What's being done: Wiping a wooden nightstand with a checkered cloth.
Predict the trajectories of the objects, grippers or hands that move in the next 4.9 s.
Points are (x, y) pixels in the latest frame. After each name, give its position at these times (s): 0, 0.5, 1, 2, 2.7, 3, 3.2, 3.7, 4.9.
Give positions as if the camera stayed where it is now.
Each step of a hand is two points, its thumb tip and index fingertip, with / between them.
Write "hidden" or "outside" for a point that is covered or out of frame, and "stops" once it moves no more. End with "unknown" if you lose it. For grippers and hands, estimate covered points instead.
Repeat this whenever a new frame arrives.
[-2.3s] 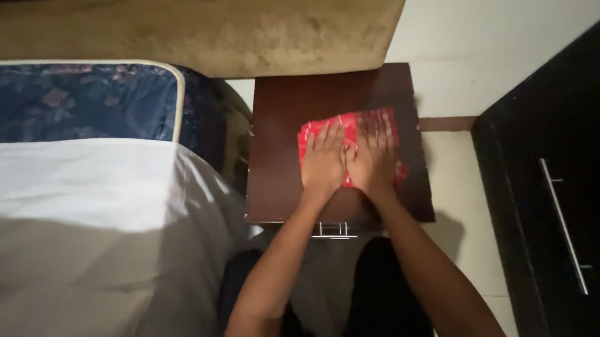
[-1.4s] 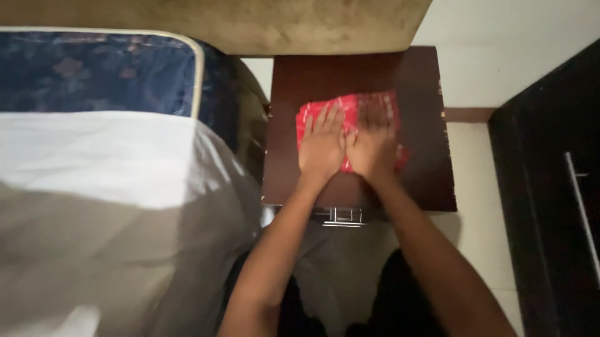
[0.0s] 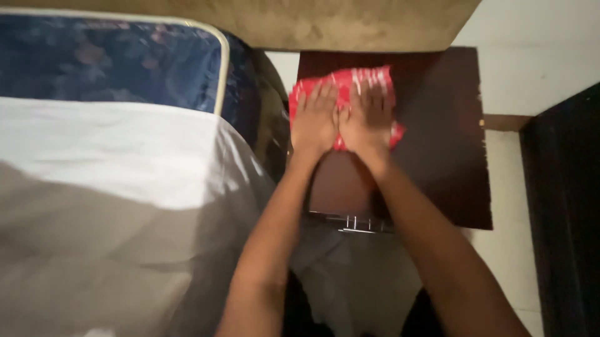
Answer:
red checkered cloth: (343, 110) (363, 178) (356, 104) (393, 169) (413, 94) (415, 100) (413, 145) (417, 161) (421, 175)
left hand: (340, 110)/(333, 87) (358, 174)/(352, 148) (353, 105)/(348, 83) (388, 168)/(384, 142) (415, 88)/(406, 66) (412, 99)/(406, 75) (408, 141)/(407, 113) (412, 156)/(411, 130) (413, 171)/(412, 145)
right hand: (345, 108)/(357, 81) (364, 170)/(376, 143) (358, 104)/(371, 80) (394, 166)/(410, 141) (417, 86)/(433, 64) (418, 93)/(438, 66) (417, 139)/(440, 108) (420, 157)/(442, 129) (423, 169)/(447, 141)

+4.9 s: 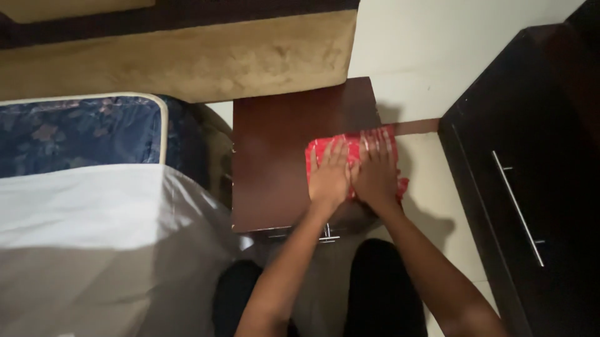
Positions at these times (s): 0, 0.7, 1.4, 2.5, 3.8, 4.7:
red checkered cloth: (354, 167) (349, 131) (343, 149) (298, 131) (268, 141) (277, 192)
left hand: (348, 165)/(343, 143) (348, 127)/(340, 109) (337, 148)/(332, 126) (293, 131)/(288, 113) (261, 139)/(255, 123) (270, 192)/(262, 173)
right hand: (353, 161)/(365, 134) (349, 125)/(359, 100) (344, 146)/(357, 116) (300, 128)/(308, 109) (267, 138)/(275, 118) (276, 188)/(282, 164)

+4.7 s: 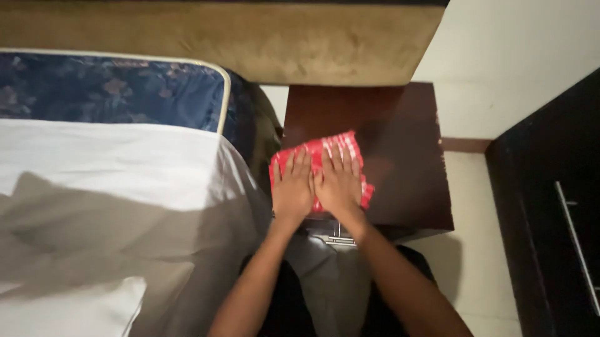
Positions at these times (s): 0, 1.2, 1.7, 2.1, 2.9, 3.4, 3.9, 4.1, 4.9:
red checkered cloth: (318, 175) (346, 184) (353, 121) (357, 138) (391, 148) (401, 130) (361, 192) (350, 173) (334, 140)
left hand: (312, 174)/(306, 154) (343, 182)/(336, 161) (351, 118)/(345, 101) (353, 138)/(347, 117) (392, 148)/(383, 127) (396, 128)/(393, 105) (356, 192)/(354, 169) (346, 171)/(341, 150) (328, 139)/(324, 120)
right hand: (317, 171)/(327, 149) (348, 181)/(357, 157) (355, 115)/(365, 94) (357, 134)/(369, 109) (392, 146)/(406, 120) (403, 124)/(419, 101) (361, 191)/(373, 167) (352, 172)/(362, 146) (337, 135)/(347, 114)

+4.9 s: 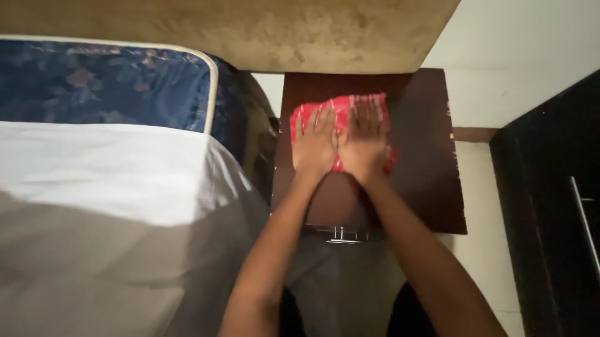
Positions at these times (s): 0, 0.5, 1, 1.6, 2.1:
red checkered cloth: (341, 134) (322, 189) (316, 123) (338, 185) (374, 175)
left hand: (335, 133)/(330, 111) (317, 189)/(310, 165) (313, 119)/(303, 102) (332, 184)/(326, 158) (371, 173)/(362, 148)
right hand: (345, 129)/(356, 104) (323, 186)/(332, 162) (316, 119)/(326, 99) (339, 182)/(349, 157) (377, 172)/(389, 146)

